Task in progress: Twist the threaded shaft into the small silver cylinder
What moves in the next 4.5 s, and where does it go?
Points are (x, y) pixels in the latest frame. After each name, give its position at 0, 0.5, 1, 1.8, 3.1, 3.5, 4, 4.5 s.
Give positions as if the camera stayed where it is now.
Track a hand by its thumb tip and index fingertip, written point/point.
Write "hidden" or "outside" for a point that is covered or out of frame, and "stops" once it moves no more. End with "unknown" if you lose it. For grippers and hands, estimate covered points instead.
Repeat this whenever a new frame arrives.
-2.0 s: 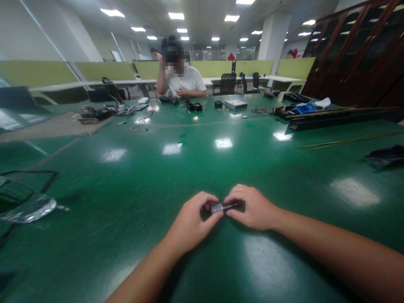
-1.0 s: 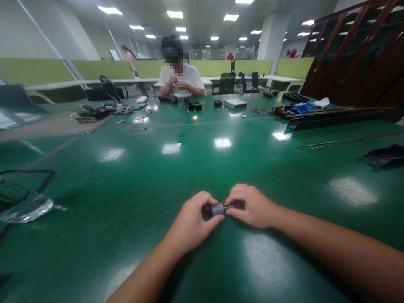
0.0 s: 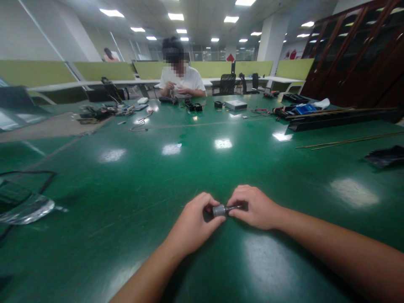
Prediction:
right hand: (230, 214)/(228, 211) (231, 210)/(229, 208) (233, 206)/(231, 204) (242, 197)/(239, 195) (230, 215)/(226, 207) (229, 213)/(226, 207) (229, 211)/(227, 208) (231, 211)/(229, 209)

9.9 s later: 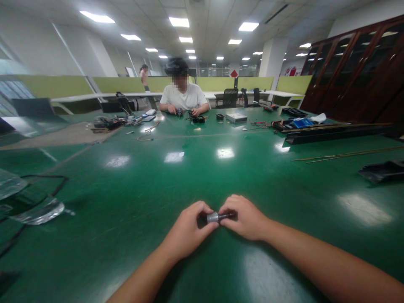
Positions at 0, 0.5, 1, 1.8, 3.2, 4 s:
right hand: (223, 222)/(221, 218) (223, 222)/(222, 219) (223, 222)/(222, 219) (225, 221)/(223, 219) (227, 223)/(226, 218) (234, 219)/(233, 217)

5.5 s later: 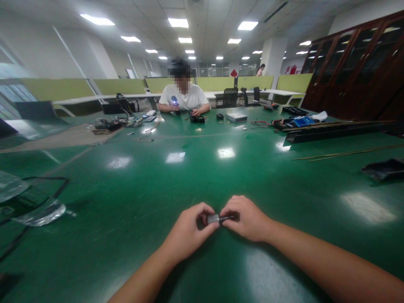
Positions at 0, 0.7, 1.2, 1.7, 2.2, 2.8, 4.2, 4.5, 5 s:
right hand: (224, 224)/(222, 221) (224, 224)/(222, 221) (225, 224)/(223, 221) (226, 225)/(225, 222) (226, 225)/(226, 221) (227, 225)/(227, 221) (231, 222)/(232, 219) (231, 219)/(232, 216) (236, 215)/(237, 212)

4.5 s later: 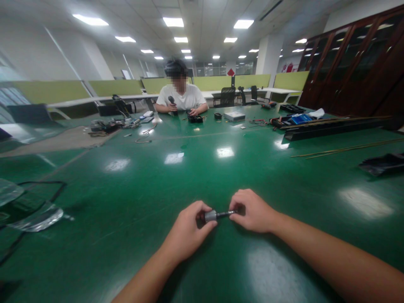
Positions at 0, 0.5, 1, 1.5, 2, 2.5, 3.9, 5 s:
right hand: (231, 217)/(233, 214) (237, 213)/(237, 211) (227, 219)/(229, 216) (225, 225)/(222, 220) (224, 223)/(222, 220) (223, 224)/(222, 221) (227, 225)/(224, 221) (227, 226)/(224, 222)

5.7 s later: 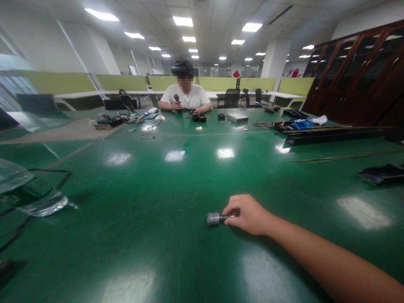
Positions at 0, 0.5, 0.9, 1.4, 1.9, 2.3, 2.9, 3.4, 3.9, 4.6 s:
small silver cylinder with threaded shaft: (216, 219) (217, 218) (218, 217) (217, 216) (217, 215) (215, 212) (215, 211) (215, 211) (216, 210) (219, 211)
right hand: (225, 222)/(223, 219) (227, 221)/(223, 217) (227, 221)/(223, 217) (228, 220)/(224, 217) (228, 221)/(226, 218) (228, 217)/(227, 213) (230, 214)/(229, 212) (232, 214)/(231, 213) (238, 211)/(237, 210) (225, 221)/(223, 209)

